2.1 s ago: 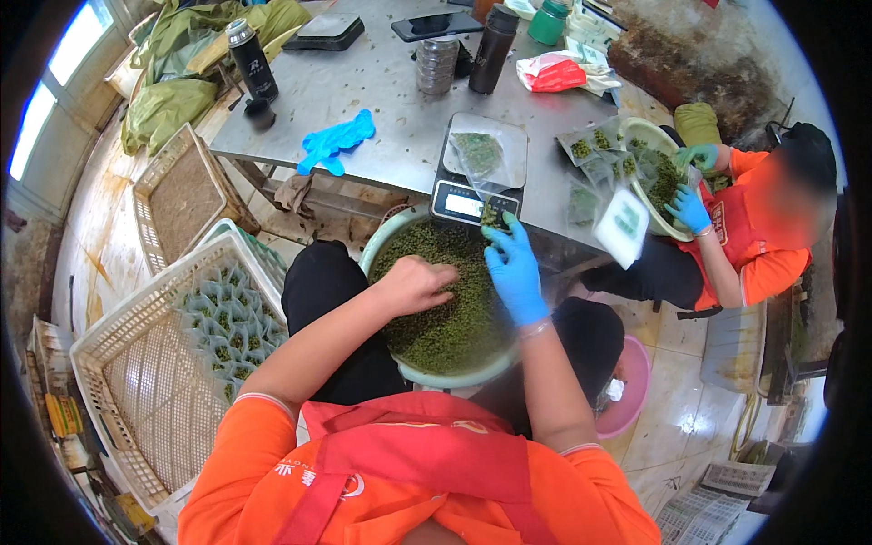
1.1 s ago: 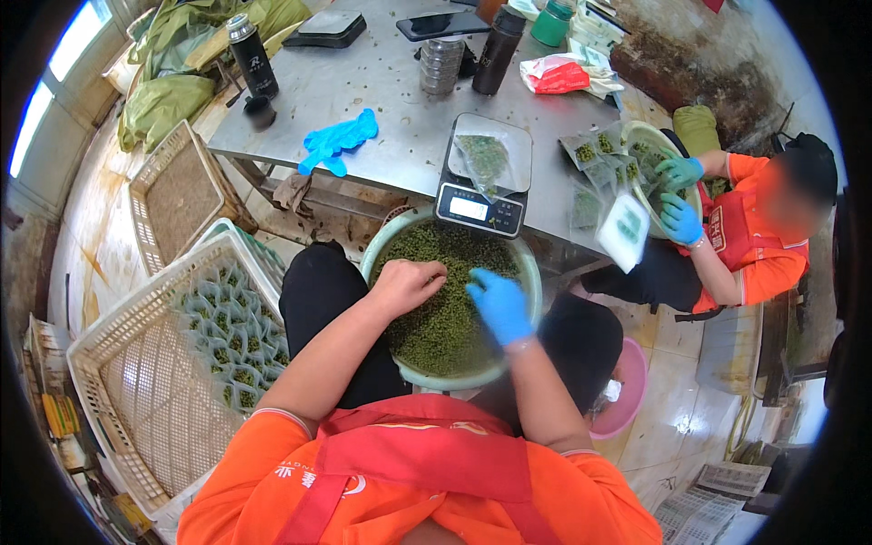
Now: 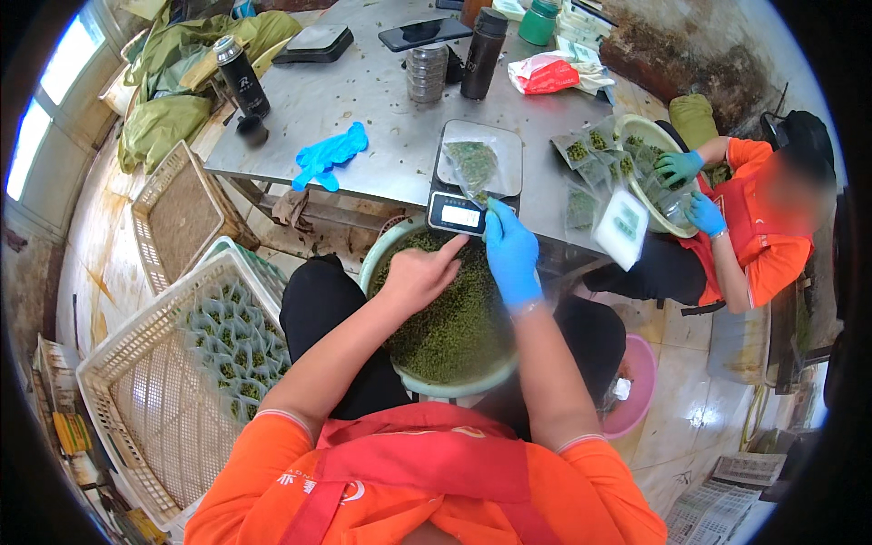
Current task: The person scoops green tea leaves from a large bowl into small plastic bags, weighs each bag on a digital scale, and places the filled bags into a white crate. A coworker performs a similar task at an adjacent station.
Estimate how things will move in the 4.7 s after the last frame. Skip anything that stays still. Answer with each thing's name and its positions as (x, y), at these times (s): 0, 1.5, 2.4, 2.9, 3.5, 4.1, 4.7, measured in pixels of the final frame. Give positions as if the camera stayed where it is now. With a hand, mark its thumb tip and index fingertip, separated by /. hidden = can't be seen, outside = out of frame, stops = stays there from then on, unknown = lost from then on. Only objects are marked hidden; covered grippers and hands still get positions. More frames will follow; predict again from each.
small clear bag of tea leaves: (471, 166) (449, 171) (396, 203) (351, 222) (211, 403) hidden hidden
small clear bag of tea leaves: (580, 208) (580, 208) (580, 208) (538, 165) (473, 165) stops
left hand: (453, 266)/(462, 236) (406, 206)/(395, 182) (410, 218)/(384, 194) (330, 233)/(335, 219) (207, 403)/(202, 409) (292, 335)/(285, 318) (428, 300)/(429, 289)
right hand: (488, 215)/(491, 204) (449, 204)/(445, 191) (533, 236)/(532, 205) (564, 170)/(560, 147) (471, 264)/(462, 250) (452, 313)/(462, 305) (486, 211)/(484, 186)

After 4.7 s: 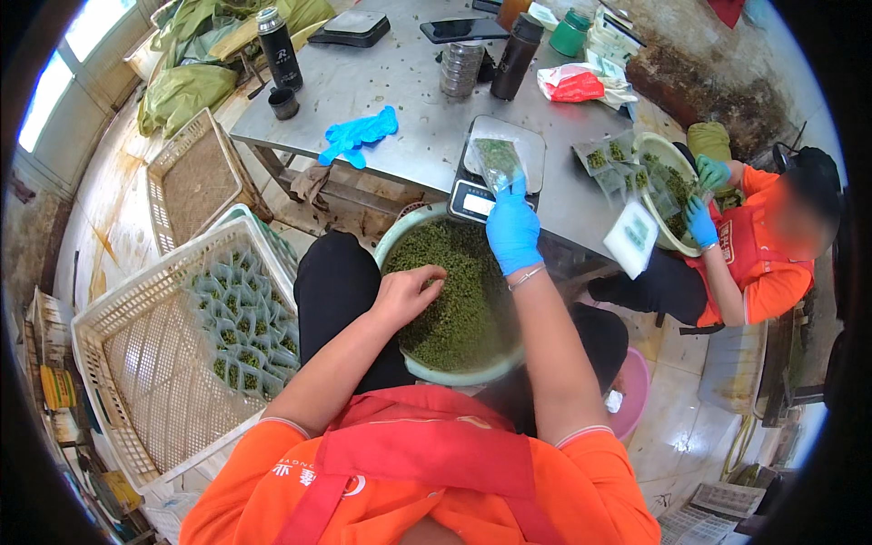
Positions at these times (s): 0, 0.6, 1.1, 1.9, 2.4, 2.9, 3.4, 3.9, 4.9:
small clear bag of tea leaves: (497, 161) (496, 160) (496, 160) (494, 160) (446, 184) (446, 188) (427, 188) (323, 212) hidden
small clear bag of tea leaves: (594, 158) (594, 158) (594, 158) (594, 158) (594, 158) (594, 158) (583, 155) (500, 160) (497, 158)
left hand: (440, 284)/(442, 274) (459, 291)/(463, 283) (460, 306)/(461, 298) (410, 194)/(411, 186) (428, 210)/(422, 179) (427, 217)/(434, 179) (433, 201)/(409, 176) (303, 227)/(304, 208) (282, 337)/(269, 326)
right hand: (505, 204)/(505, 181) (471, 279)/(473, 271) (496, 270)/(495, 267) (499, 213)/(503, 188) (445, 208)/(436, 192) (436, 218)/(432, 205) (572, 152)/(574, 147) (504, 219)/(512, 188) (462, 298)/(465, 290)

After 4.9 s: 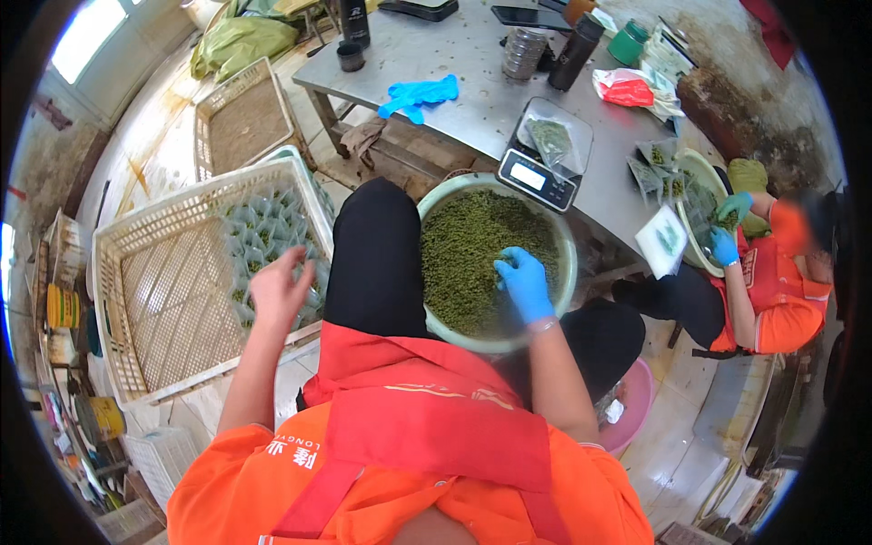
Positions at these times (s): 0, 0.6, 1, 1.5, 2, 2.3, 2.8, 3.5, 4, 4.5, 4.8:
small clear bag of tea leaves: (549, 140) (551, 145) (500, 158) (492, 156) (470, 153) (463, 153) (194, 257) hidden hidden hidden hidden
small clear bag of tea leaves: (646, 181) (646, 181) (646, 181) (646, 181) (644, 177) (590, 131) (547, 136) stops
left hand: (312, 267)/(301, 256) (480, 167)/(477, 156) (479, 181)/(479, 155) (476, 179)/(475, 146) (477, 161)/(458, 142) (447, 150)/(442, 143) (199, 256)/(188, 255) (263, 251)/(247, 234) (485, 272)/(493, 251) (480, 268)/(486, 252) (488, 253)/(494, 221)
right hand: (494, 267)/(498, 261) (548, 178)/(549, 156) (498, 180)/(492, 166) (493, 183)/(488, 169) (639, 183)/(638, 176) (589, 163)/(591, 147) (549, 220)/(548, 204) (485, 284)/(494, 269) (514, 257)/(519, 248) (549, 179)/(552, 158) (513, 232)/(520, 226)

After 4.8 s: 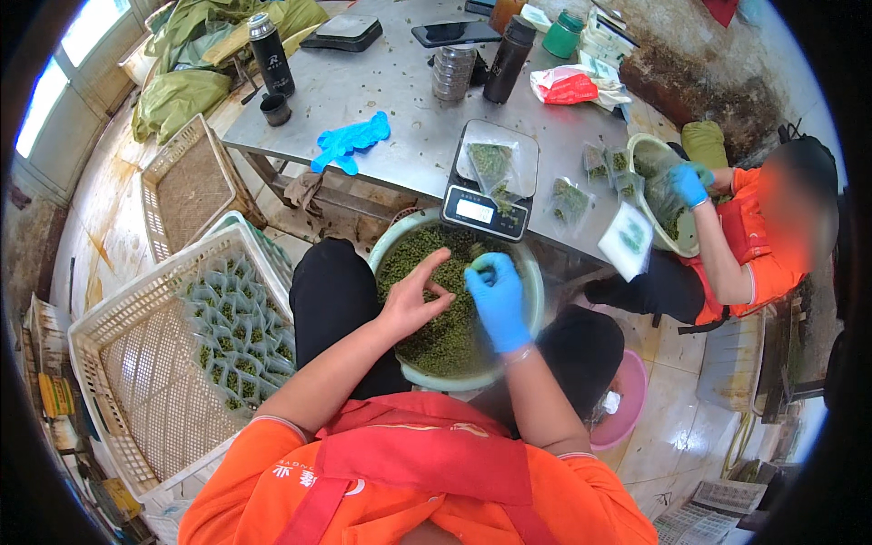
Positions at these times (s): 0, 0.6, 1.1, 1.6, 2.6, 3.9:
left hand: (447, 296)/(447, 262) (449, 308)/(451, 299) (448, 304)/(451, 267) (444, 300)/(440, 304) (450, 309)/(450, 294) (449, 297)/(451, 278)
right hand: (467, 272)/(474, 264) (486, 266)/(488, 259) (461, 288)/(464, 278) (456, 295)/(456, 286) (497, 217)/(499, 203) (506, 233)/(519, 222)

